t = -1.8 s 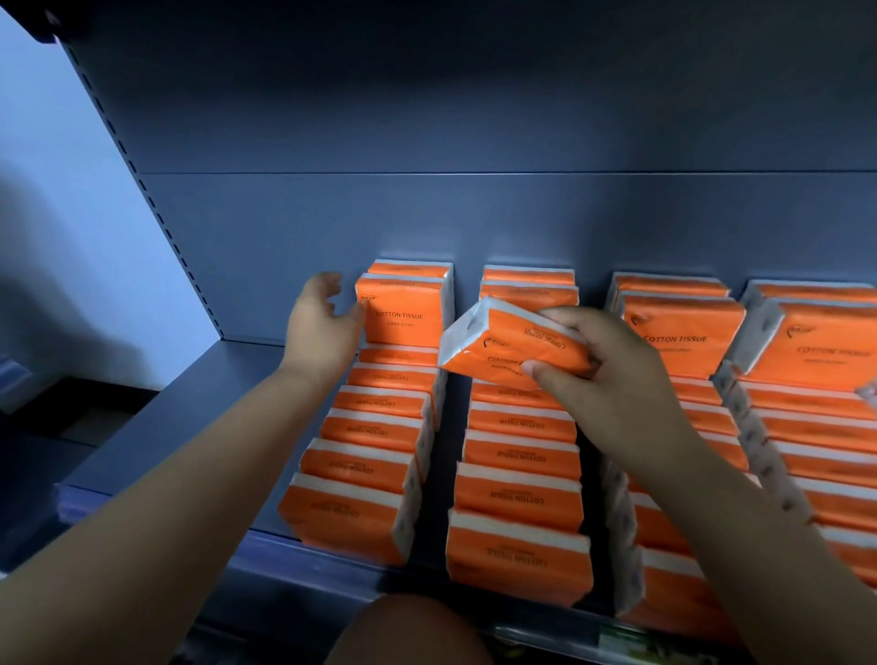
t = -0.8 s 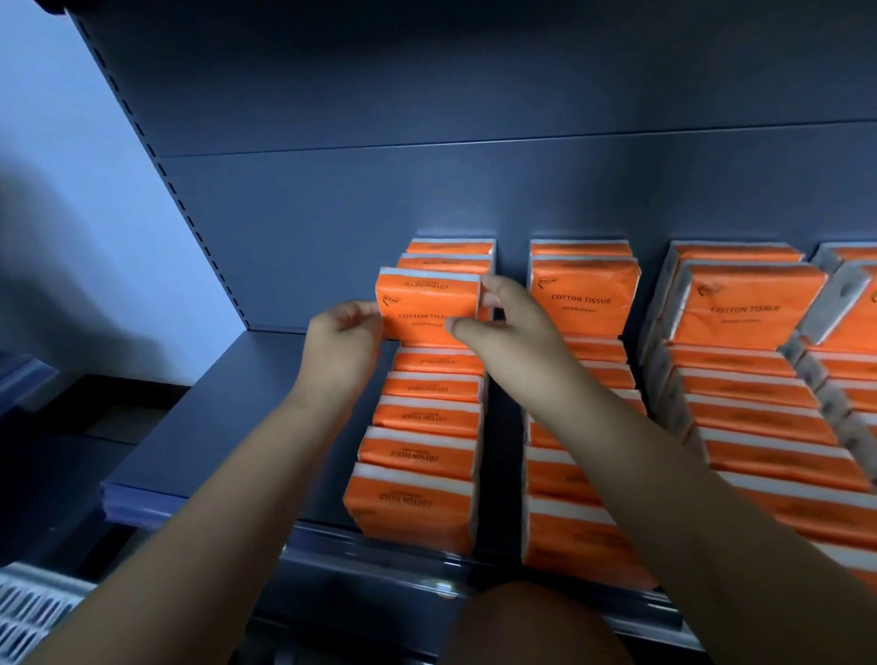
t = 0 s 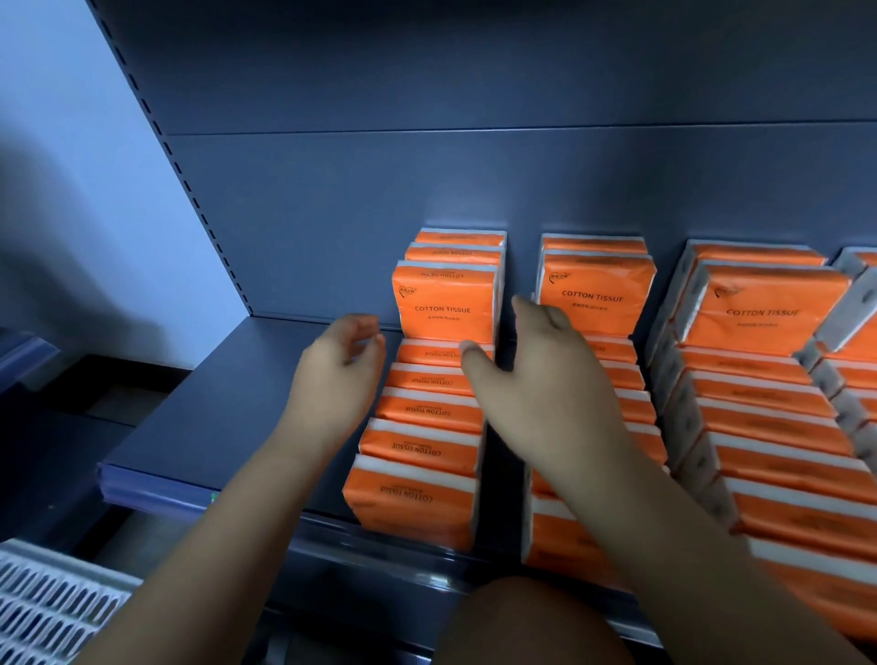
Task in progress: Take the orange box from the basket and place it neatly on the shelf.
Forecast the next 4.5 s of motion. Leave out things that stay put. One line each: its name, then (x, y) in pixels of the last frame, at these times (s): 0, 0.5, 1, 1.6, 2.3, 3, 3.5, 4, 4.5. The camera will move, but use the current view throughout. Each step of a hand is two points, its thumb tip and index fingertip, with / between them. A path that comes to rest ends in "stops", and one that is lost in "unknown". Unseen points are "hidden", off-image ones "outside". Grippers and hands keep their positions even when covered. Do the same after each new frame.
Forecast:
orange tissue pack: hidden hidden outside outside outside outside outside outside (188, 550)
orange tissue pack: hidden hidden outside outside outside outside outside (125, 664) (286, 556)
left hand: (375, 335)/(378, 320) (234, 554)/(206, 503) outside outside outside outside outside outside/(69, 657) (228, 553)/(252, 451)
right hand: (467, 341)/(502, 304) (228, 565)/(260, 461) outside outside outside outside outside/(172, 662) outside/(182, 540) (297, 620)/(274, 390)

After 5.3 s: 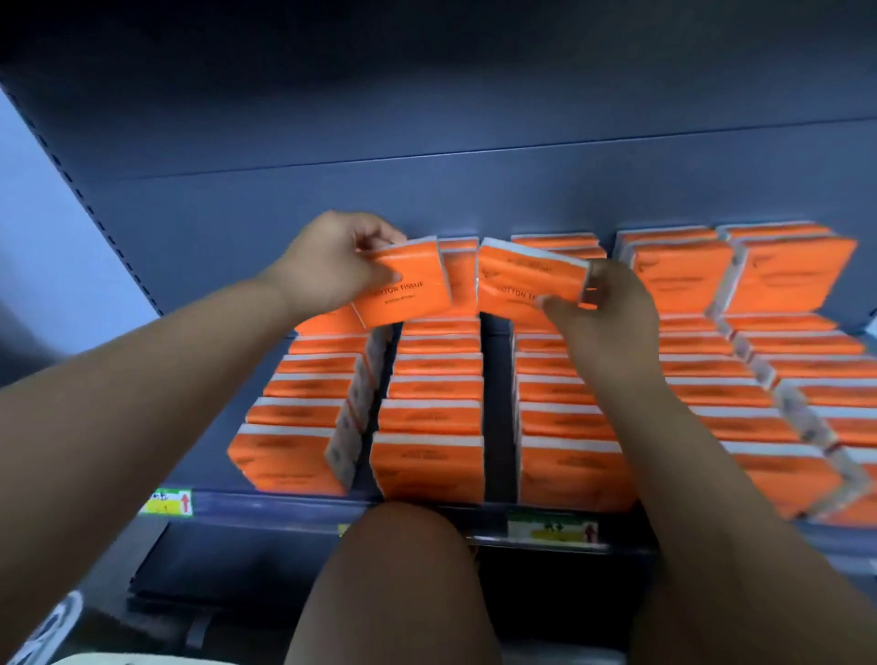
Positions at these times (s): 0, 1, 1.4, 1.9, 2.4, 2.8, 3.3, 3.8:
orange tissue pack: (401, 282) (458, 299) (463, 300) (465, 300) (469, 298) (482, 288) stops
orange tissue pack: (532, 284) (556, 281) (557, 285) (546, 295) (545, 296) (568, 288) (582, 294) (577, 291)
left hand: (390, 281)/(403, 248) (426, 288)/(438, 265) (425, 289)/(442, 263) (427, 291)/(441, 263) (424, 286)/(435, 264) (486, 319)/(497, 292) (533, 324)/(561, 303) (532, 320)/(532, 288)
right hand: (543, 297)/(576, 301) (570, 293)/(588, 283) (571, 293)/(591, 283) (558, 304)/(574, 293) (556, 302)/(573, 290) (579, 292)/(612, 264) (605, 303)/(615, 280) (609, 308)/(613, 286)

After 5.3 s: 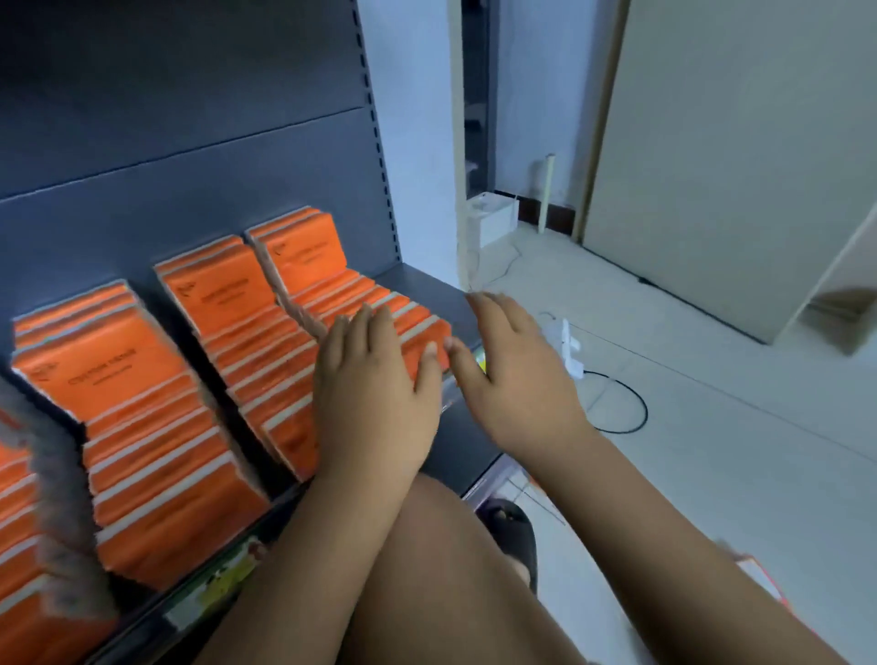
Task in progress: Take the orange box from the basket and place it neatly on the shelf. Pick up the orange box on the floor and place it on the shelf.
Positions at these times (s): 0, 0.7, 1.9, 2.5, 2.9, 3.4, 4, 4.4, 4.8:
orange tissue pack: hidden (643, 496) (581, 469) (618, 379) (619, 292) (388, 256) (241, 290) (247, 273) (244, 289)
orange tissue pack: hidden (724, 561) (634, 527) (696, 410) (722, 327) (514, 277) (371, 279) (350, 234) (323, 232)
left hand: (423, 346)/(384, 322) (656, 454)/(629, 443) (593, 483)/(572, 459) (590, 360)/(616, 378) (581, 276)/(611, 291) (388, 263)/(389, 251) (245, 309)/(206, 285) (241, 292)/(225, 252) (229, 305)/(206, 277)
right hand: (453, 336)/(472, 295) (776, 522)/(796, 502) (624, 545)/(643, 521) (743, 425)/(703, 418) (728, 336)/(702, 333) (522, 289)/(520, 284) (385, 286)/(411, 258) (371, 251)/(392, 225) (348, 244)/(346, 213)

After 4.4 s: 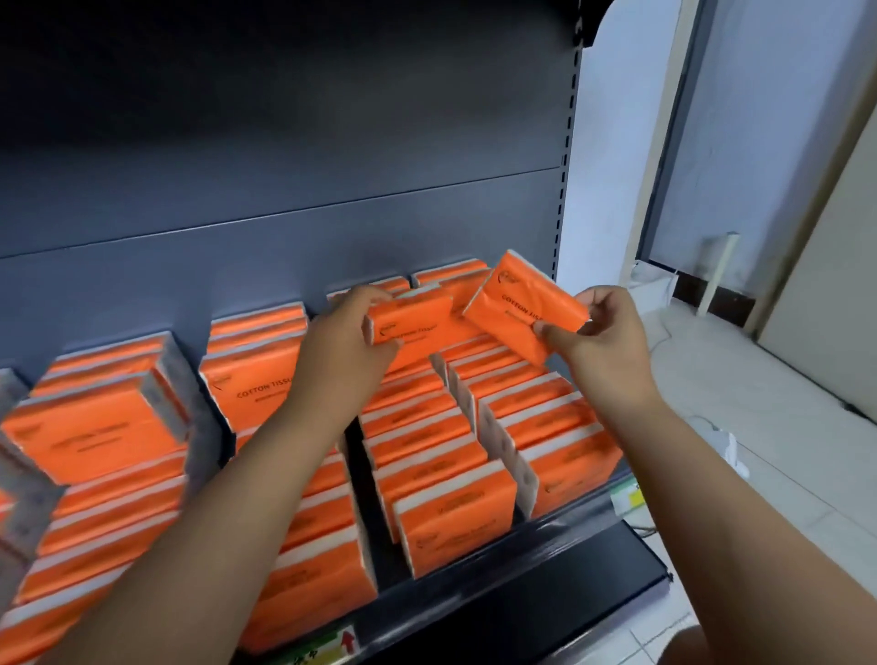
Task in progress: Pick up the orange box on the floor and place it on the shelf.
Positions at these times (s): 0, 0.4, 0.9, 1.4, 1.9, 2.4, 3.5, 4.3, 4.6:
orange tissue pack: (412, 329) (401, 340) (394, 344) (395, 342) (396, 343) (402, 340) (461, 384) hidden hidden
orange tissue pack: (526, 307) (494, 296) (488, 323) (475, 320) (474, 320) (465, 321) (460, 314) stops
left hand: (399, 345)/(395, 302) (381, 352)/(367, 319) (368, 352)/(366, 314) (371, 351)/(371, 306) (369, 350)/(370, 307) (398, 338)/(375, 285) outside outside outside
right hand: (542, 328)/(575, 305) (514, 313)/(521, 280) (511, 327)/(509, 297) (507, 321)/(496, 282) (508, 318)/(495, 282) (504, 328)/(489, 275) outside outside outside

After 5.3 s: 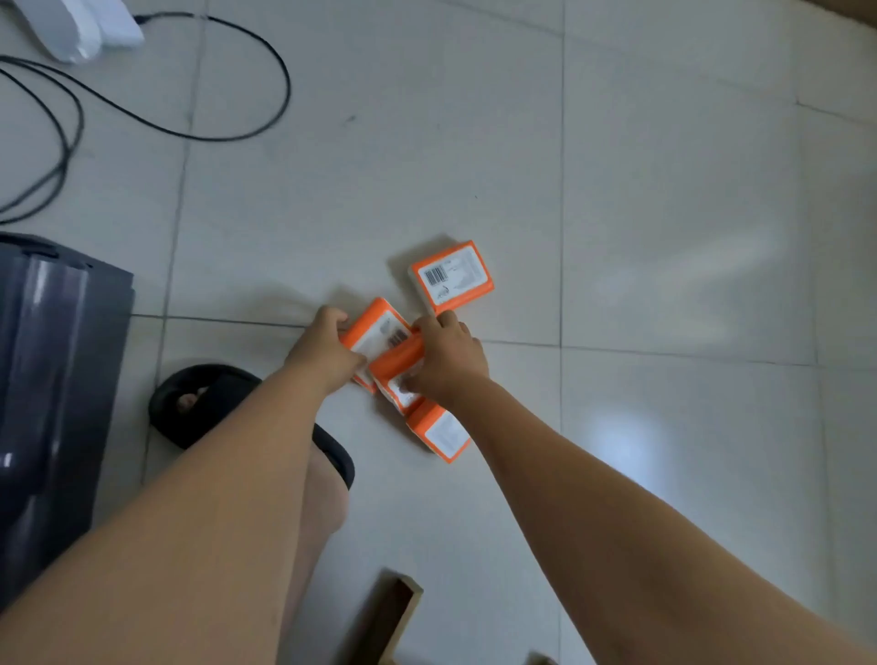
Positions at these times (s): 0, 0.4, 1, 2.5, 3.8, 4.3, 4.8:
orange tissue pack: (375, 337) (301, 320) outside hidden hidden hidden hidden
orange tissue pack: (401, 373) (361, 342) (81, 214) hidden hidden hidden hidden
left hand: (359, 360)/(346, 323) (267, 344)/(283, 314) unknown
right hand: (408, 387)/(418, 333) (381, 344)/(391, 316) (152, 226)/(153, 158) unknown

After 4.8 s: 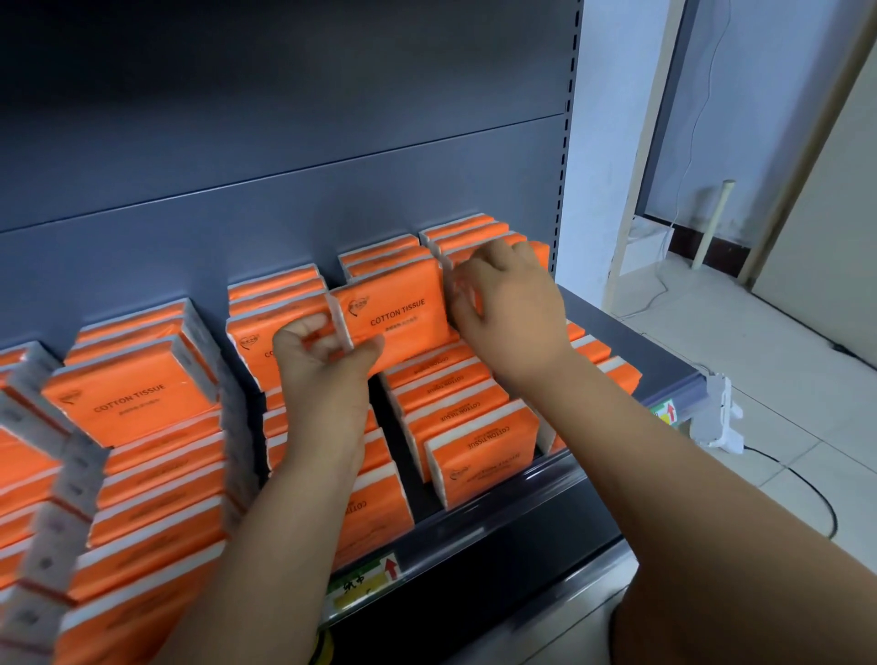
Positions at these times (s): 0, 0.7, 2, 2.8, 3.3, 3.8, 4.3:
orange tissue pack: (392, 315) (409, 314) (442, 315) stops
left hand: (379, 337)/(335, 316) (382, 338)/(386, 309) (448, 333)/(413, 288) outside outside outside outside
right hand: (464, 288)/(467, 284) (442, 333)/(448, 296) (484, 333)/(499, 315) outside outside outside outside

